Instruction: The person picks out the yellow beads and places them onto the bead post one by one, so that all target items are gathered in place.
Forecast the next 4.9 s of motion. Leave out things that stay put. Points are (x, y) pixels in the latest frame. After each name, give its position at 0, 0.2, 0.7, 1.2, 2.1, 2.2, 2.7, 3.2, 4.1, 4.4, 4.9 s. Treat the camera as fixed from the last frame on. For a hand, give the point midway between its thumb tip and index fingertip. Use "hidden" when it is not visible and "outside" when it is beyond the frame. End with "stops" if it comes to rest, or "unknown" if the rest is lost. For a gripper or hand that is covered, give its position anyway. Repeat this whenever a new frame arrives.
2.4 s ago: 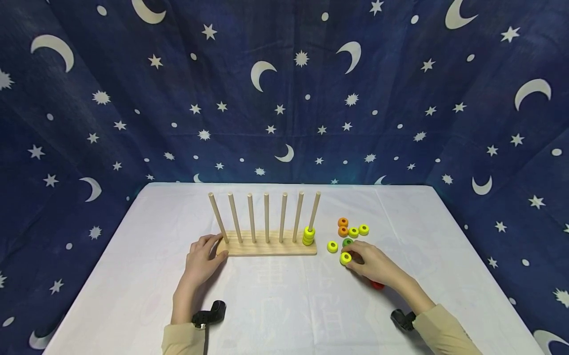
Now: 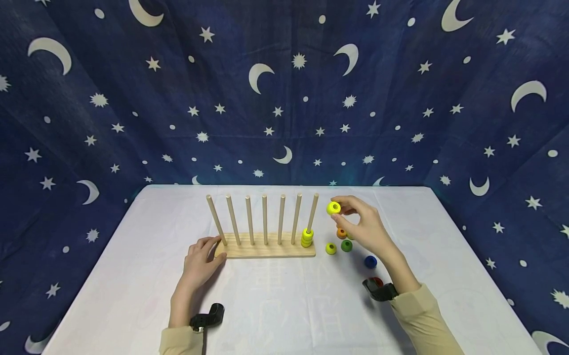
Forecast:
yellow bead: (333, 208) (332, 204) (328, 196) (323, 191) (318, 194) (317, 195) (316, 197) (316, 198) (309, 228) stops
right hand: (335, 209) (334, 206) (329, 197) (323, 193) (317, 195) (317, 195) (316, 197) (316, 199) (323, 209) (327, 217) (333, 233)

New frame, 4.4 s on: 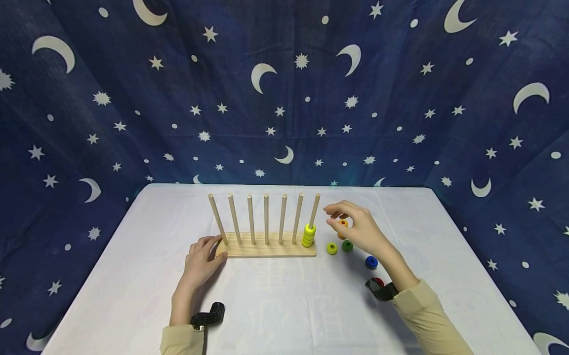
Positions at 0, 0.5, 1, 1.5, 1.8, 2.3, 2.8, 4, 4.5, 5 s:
yellow bead: (332, 248) (332, 248) (332, 248) (332, 248) (332, 248) (332, 248) (332, 248) (334, 231) (334, 224) (332, 212)
right hand: (328, 217) (334, 233) (334, 242) (330, 249) (330, 251) (332, 251) (332, 251) (334, 233) (333, 225) (331, 214)

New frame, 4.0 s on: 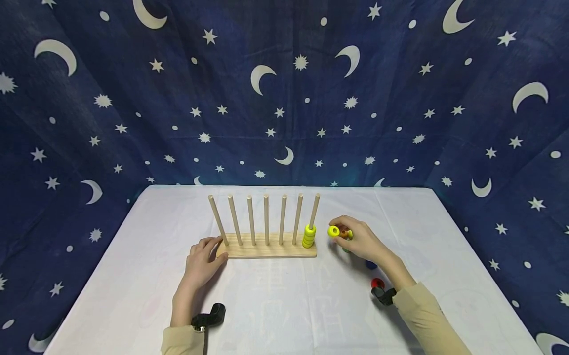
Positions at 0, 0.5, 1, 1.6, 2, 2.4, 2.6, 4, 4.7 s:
yellow bead: (333, 232) (333, 224) (331, 212) (330, 201) (326, 195) (323, 191) (322, 192) (318, 198) (311, 226)
right hand: (334, 234) (333, 225) (331, 215) (330, 202) (325, 196) (322, 192) (320, 193) (317, 198) (321, 200)

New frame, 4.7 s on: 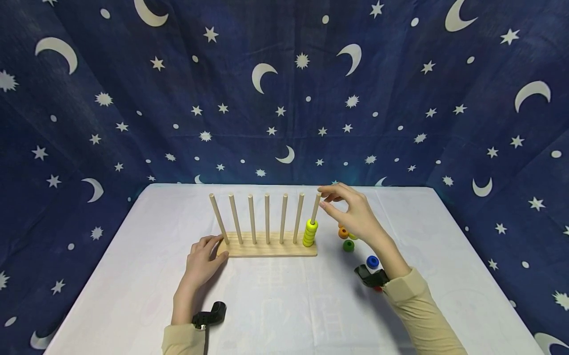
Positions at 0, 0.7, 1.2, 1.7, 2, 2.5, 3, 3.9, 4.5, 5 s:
right hand: (322, 199) (333, 209) (348, 217) (360, 221) (363, 224) (364, 229) (365, 231) (366, 232) (366, 228) (367, 223)

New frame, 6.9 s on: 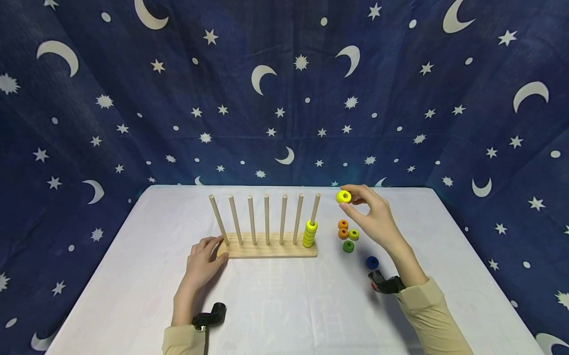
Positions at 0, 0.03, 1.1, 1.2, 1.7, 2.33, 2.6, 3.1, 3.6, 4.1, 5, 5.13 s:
yellow bead: (344, 197) (343, 197) (324, 191) (322, 191) (319, 193) (318, 197) (317, 197) (312, 220) stops
right hand: (343, 197) (343, 197) (323, 193) (321, 193) (318, 194) (317, 197) (316, 199) (316, 199) (323, 204) (337, 213) (353, 230) (354, 231)

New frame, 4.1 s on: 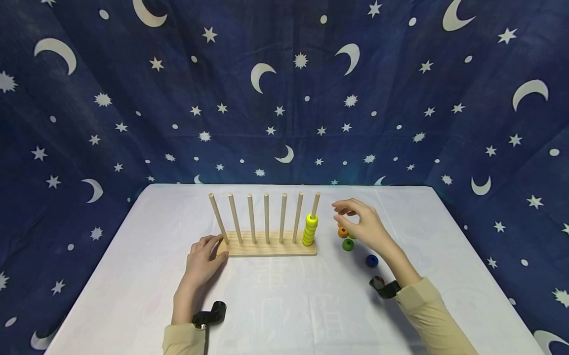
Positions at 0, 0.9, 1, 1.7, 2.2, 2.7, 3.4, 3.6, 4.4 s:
yellow bead: (352, 234) (352, 234) (352, 234) (352, 234) (353, 232) (353, 233) (356, 230) (356, 229) (352, 220)
right hand: (336, 212) (352, 229) (353, 230) (355, 232) (355, 234) (355, 234) (357, 231) (357, 230) (353, 220)

